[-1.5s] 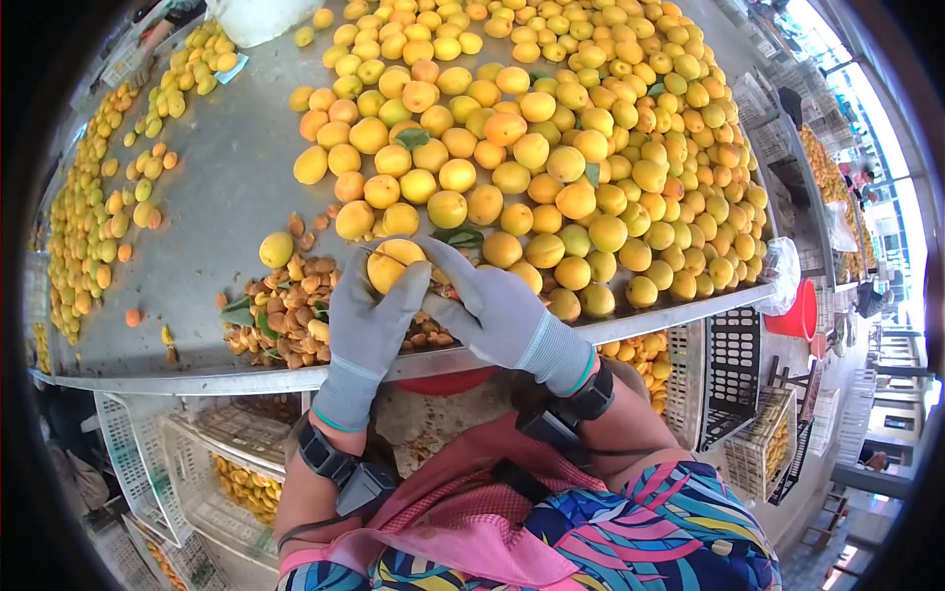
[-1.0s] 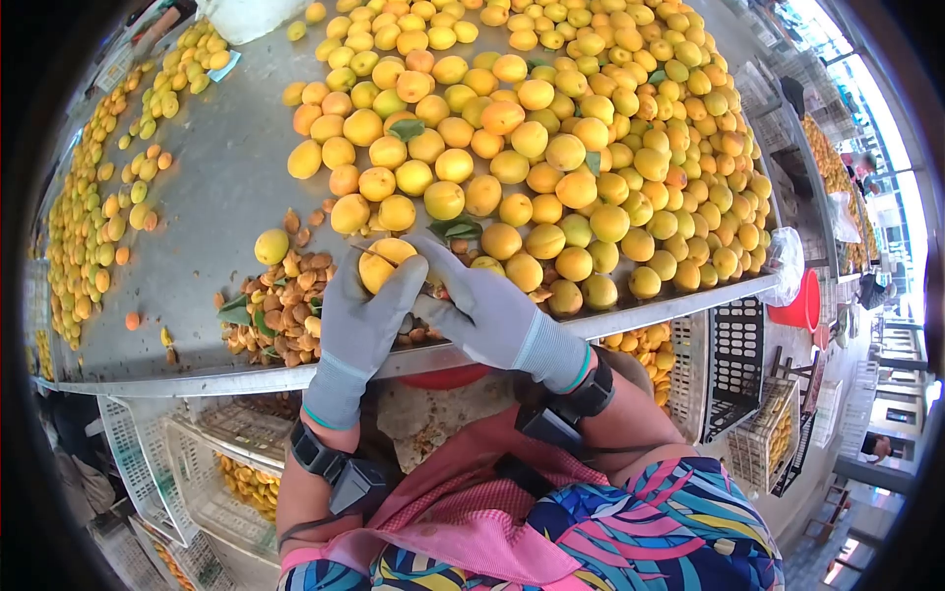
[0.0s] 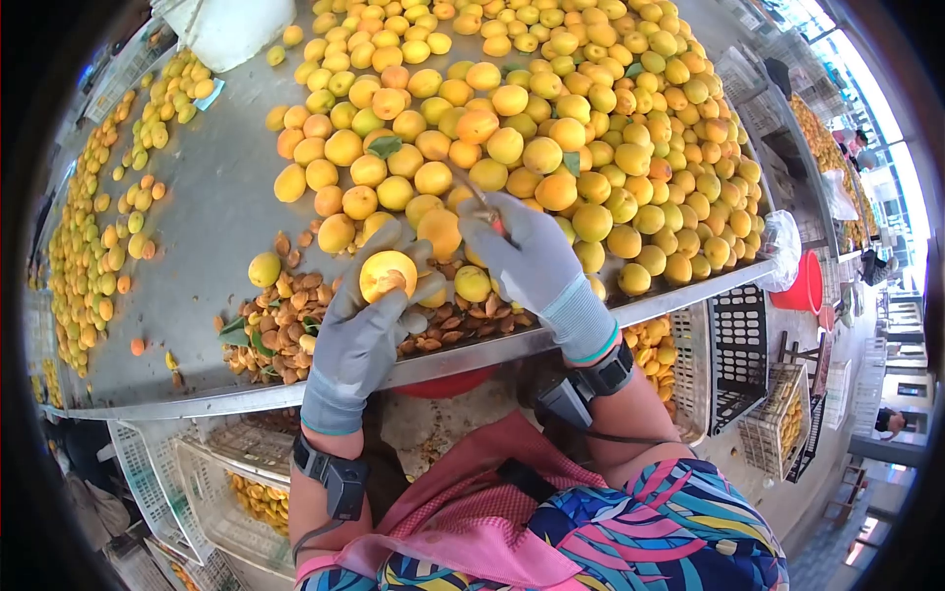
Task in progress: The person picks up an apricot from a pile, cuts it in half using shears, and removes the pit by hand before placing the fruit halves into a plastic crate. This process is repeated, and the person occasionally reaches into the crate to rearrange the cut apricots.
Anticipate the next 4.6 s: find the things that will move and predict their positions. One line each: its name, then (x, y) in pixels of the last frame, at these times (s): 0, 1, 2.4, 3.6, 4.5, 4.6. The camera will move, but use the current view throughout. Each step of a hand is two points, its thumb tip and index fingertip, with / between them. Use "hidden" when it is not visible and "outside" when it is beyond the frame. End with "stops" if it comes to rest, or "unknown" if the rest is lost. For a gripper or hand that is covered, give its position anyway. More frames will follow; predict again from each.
red-handled curved knife: (484, 207) (499, 210) (423, 241) (491, 215) (437, 249) (464, 236)
yellow-orange apricot: (388, 276) (440, 312) (439, 335) (439, 333) (326, 277) (335, 283)
cut apricot half: (439, 232) hidden hidden hidden hidden (429, 259)
left hand: (402, 291)/(397, 234) (479, 319)/(456, 287) (445, 344)/(440, 299) (449, 319)/(467, 295) (284, 263)/(312, 248) (298, 262)/(322, 252)
right hand: (463, 234)/(476, 215) (440, 218)/(432, 214) (375, 275)/(369, 263) (451, 228)/(436, 222) (423, 273)/(422, 269) (439, 252)/(445, 256)

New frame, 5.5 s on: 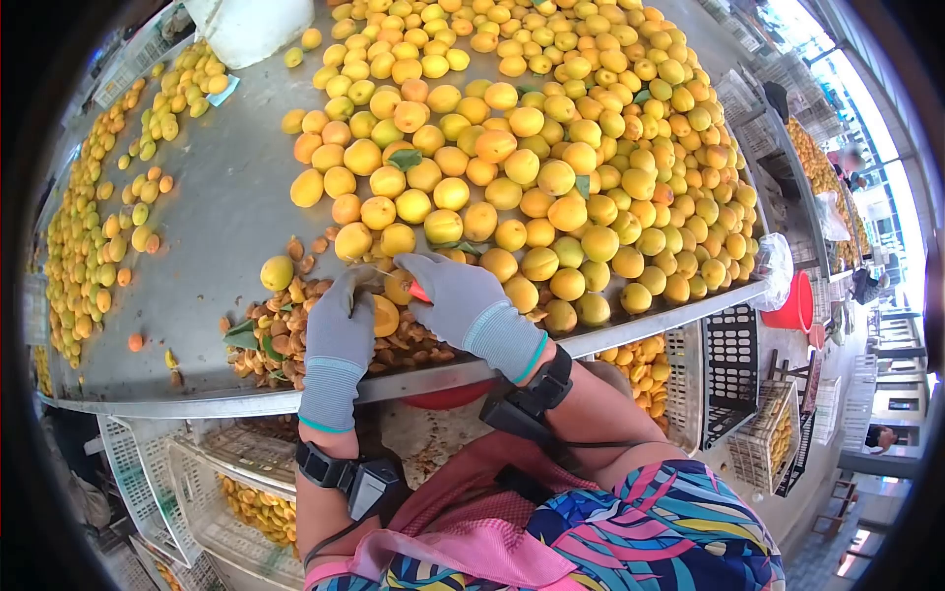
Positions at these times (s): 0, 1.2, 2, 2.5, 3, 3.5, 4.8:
red-handled curved knife: (413, 288) (510, 228) (503, 228) (474, 299) (679, 336) (706, 316) (481, 269)
yellow-orange apricot: (381, 315) (453, 265) (347, 284) (414, 254) (680, 305) hidden hidden
cut apricot half: (399, 287) (485, 242) (408, 242) (448, 305) (650, 326) hidden hidden
left hand: (365, 295)/(368, 271) (455, 270)/(433, 257) (380, 278)/(370, 243) (381, 258)/(367, 230) (376, 268)/(373, 226) (429, 292)/(412, 251) (389, 261)/(432, 234)
right hand: (415, 305)/(410, 260) (494, 252)/(496, 231) (479, 255)/(475, 245) (477, 272)/(442, 274) (669, 364)/(661, 275) (715, 307)/(676, 303) (484, 299)/(476, 237)

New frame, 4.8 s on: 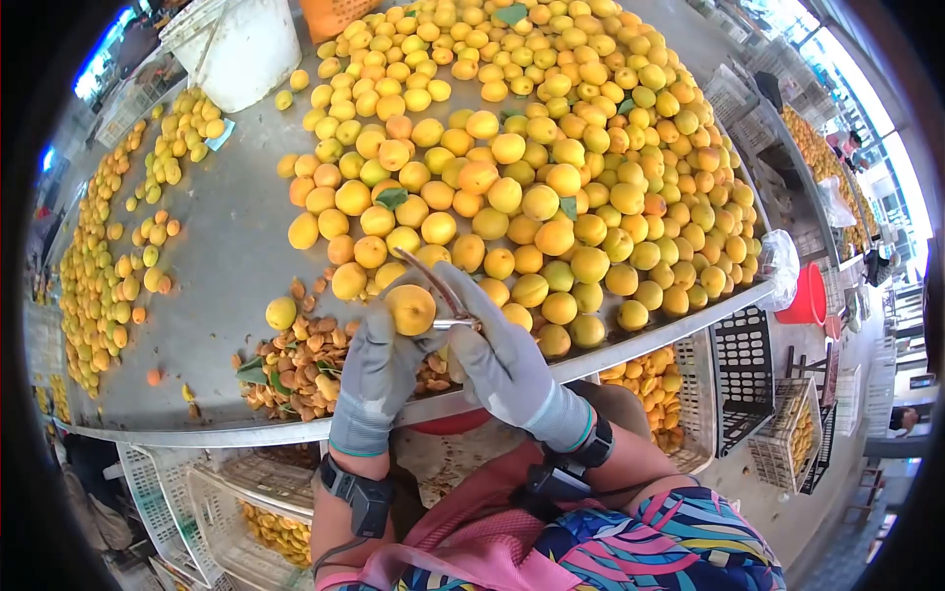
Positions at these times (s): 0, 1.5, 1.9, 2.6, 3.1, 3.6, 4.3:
red-handled curved knife: (455, 307) (445, 321) (439, 333) (431, 334) (432, 334) (429, 336) (413, 292)
yellow-orange apricot: (409, 309) (391, 324) (396, 322) (399, 326) (402, 323) (395, 324) (376, 326)
left hand: (369, 306)/(414, 274) (370, 331)/(405, 293) (378, 323)/(404, 292) (402, 335)/(412, 301) (412, 332)/(415, 302) (408, 328)/(403, 293) (411, 336)/(395, 300)
right hand: (456, 337)/(451, 276) (458, 334)/(423, 304) (440, 361)/(440, 283) (435, 367)/(443, 283) (431, 360)/(441, 280) (427, 365)/(435, 285) (422, 349)/(429, 293)

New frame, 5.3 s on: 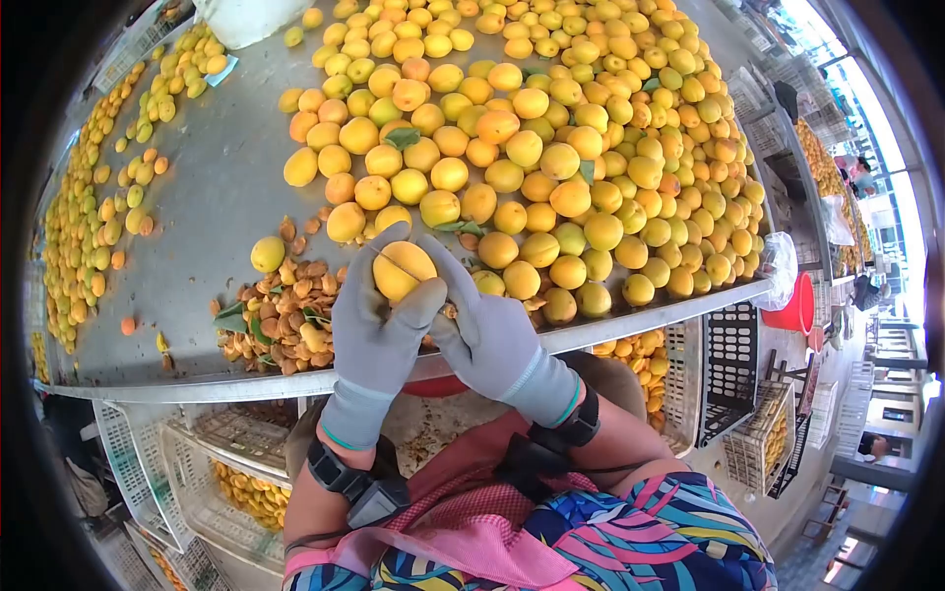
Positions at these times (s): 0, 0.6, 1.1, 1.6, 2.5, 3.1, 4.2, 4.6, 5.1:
red-handled curved knife: (440, 301) (429, 291) (448, 308) (471, 260) (658, 302) (672, 255) (437, 254) (482, 235) (570, 194)
yellow-orange apricot: (403, 272) (400, 271) (402, 283) (396, 288) (420, 282) (436, 296) (441, 319) (443, 328) (422, 262)
cut apricot half: hidden hidden hidden (440, 246) (633, 293) hidden hidden hidden hidden
left hand: (428, 279)/(399, 232) (428, 282)/(398, 234) (432, 291)/(415, 263) (409, 291)/(413, 254) (424, 293)/(422, 241) (477, 306)/(464, 284) (490, 339)/(476, 307) (493, 349)/(490, 327) (442, 281)/(434, 232)
right hand: (428, 324)/(442, 235) (429, 326)/(442, 231) (444, 332)/(440, 245) (467, 283)/(464, 242) (650, 326)/(648, 300) (637, 237)/(618, 224) (393, 295)/(390, 260) (442, 278)/(424, 265) (548, 181)/(518, 189)

